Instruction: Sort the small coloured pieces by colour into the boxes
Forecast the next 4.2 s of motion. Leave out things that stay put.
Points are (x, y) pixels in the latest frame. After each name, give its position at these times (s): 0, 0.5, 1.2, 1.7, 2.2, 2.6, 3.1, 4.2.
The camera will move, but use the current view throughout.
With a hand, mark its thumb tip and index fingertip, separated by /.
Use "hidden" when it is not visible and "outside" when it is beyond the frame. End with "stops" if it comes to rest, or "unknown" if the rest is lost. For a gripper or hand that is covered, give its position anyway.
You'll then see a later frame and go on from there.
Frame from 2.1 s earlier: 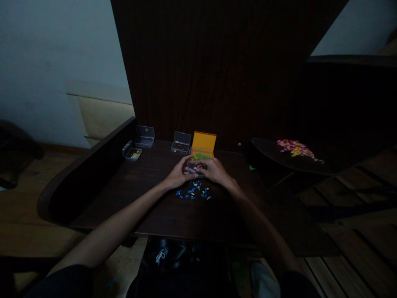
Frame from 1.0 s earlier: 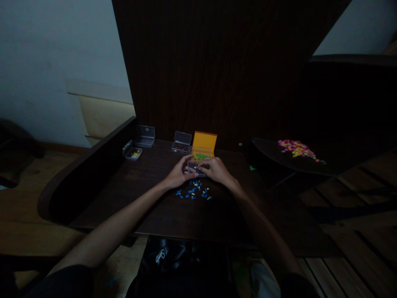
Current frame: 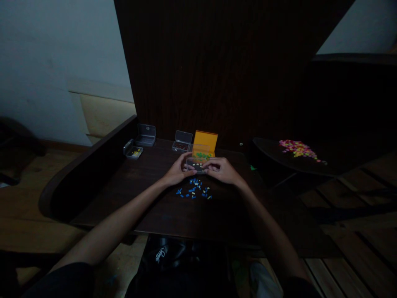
right hand: (205, 170)/(201, 169) (202, 167)/(194, 164) (204, 180)/(201, 180) (201, 180)/(199, 181) (204, 165)/(203, 167) (201, 178)/(200, 179) (199, 185)/(197, 185) (199, 170)/(194, 170)

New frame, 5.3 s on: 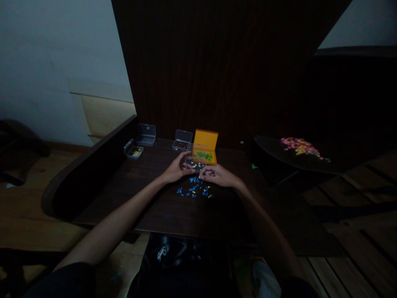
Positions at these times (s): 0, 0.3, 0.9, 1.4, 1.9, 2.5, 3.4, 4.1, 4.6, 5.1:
left hand: (195, 172)/(193, 153) (197, 174)/(195, 155) (198, 176)/(196, 156) (197, 176)/(196, 155) (197, 176)/(196, 156) (197, 176)/(196, 156) (190, 167)/(186, 150) stops
right hand: (200, 178)/(201, 180) (199, 170)/(199, 171) (193, 167)/(194, 167) (192, 168)/(193, 166) (195, 171)/(193, 170) (195, 170)/(193, 169) (197, 183)/(195, 182) (197, 182)/(194, 181) (196, 180)/(193, 181) (193, 180)/(191, 180)

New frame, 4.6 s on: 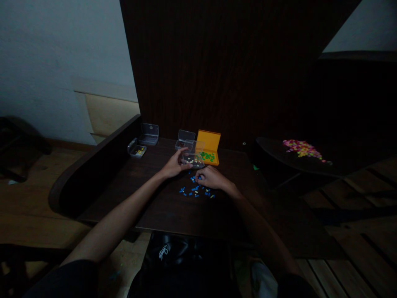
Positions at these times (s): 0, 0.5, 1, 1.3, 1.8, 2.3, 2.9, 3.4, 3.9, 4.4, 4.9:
left hand: (193, 167)/(189, 149) (193, 167)/(189, 149) (193, 167)/(189, 149) (193, 168)/(190, 150) (196, 172)/(195, 152) (196, 171)/(194, 153) (195, 171)/(193, 153) (196, 171)/(194, 153) (196, 171)/(194, 153) (196, 172)/(194, 153) (199, 175)/(197, 156)
right hand: (198, 180)/(195, 181) (195, 180)/(193, 180) (195, 181)/(194, 181) (201, 174)/(199, 174) (199, 168)/(199, 167) (206, 167)/(203, 166) (212, 188)/(209, 189) (213, 192)/(212, 193) (212, 198)/(212, 199) (208, 184)/(206, 185) (200, 169)/(199, 170)

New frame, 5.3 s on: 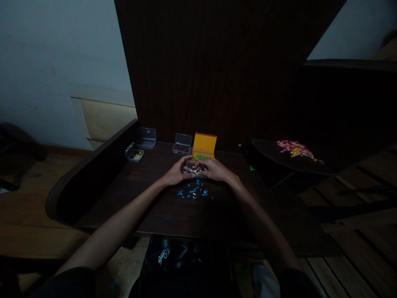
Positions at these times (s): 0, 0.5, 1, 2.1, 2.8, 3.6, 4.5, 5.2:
right hand: (199, 173)/(195, 170) (197, 173)/(196, 173) (197, 172)/(196, 173) (204, 192)/(201, 191) (203, 194)/(201, 194) (199, 181)/(199, 179) (191, 167)/(188, 166) (199, 185)/(195, 184)

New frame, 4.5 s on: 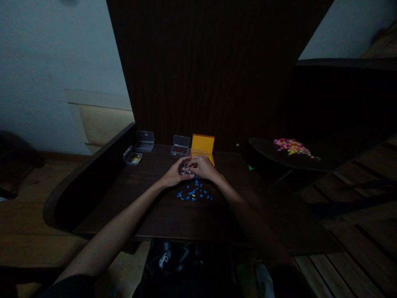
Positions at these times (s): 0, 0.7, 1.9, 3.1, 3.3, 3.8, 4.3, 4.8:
right hand: (190, 169)/(187, 168) (198, 187)/(194, 185) (195, 199)/(191, 197) (196, 199)/(196, 197) (198, 193)/(196, 193) (192, 173)/(190, 174) (191, 172)/(189, 172) (191, 184)/(189, 185)

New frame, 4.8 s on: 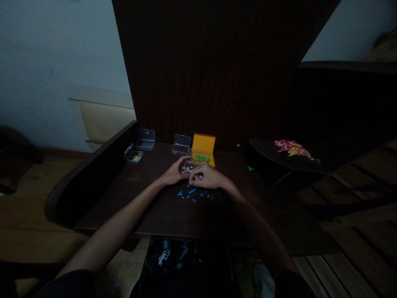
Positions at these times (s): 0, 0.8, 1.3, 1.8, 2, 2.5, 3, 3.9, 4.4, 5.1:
clear plastic box with white pieces: (192, 169) (194, 170) (192, 169) (192, 169) (192, 169) (175, 150) (161, 148) (165, 147) stops
left hand: (193, 177)/(193, 158) (193, 176)/(192, 158) (194, 176)/(192, 158) (194, 177)/(193, 158) (194, 176)/(192, 158) (178, 155)/(170, 145) (164, 151)/(157, 146) (171, 152)/(162, 148) (165, 158)/(161, 154) (153, 152)/(151, 144)
right hand: (191, 183)/(190, 184) (185, 193)/(183, 194) (199, 170)/(197, 171) (195, 168)/(192, 168) (197, 166)/(193, 165) (209, 168)/(204, 167) (206, 181)/(202, 180) (200, 186)/(198, 185) (202, 175)/(200, 175) (189, 152)/(188, 152)

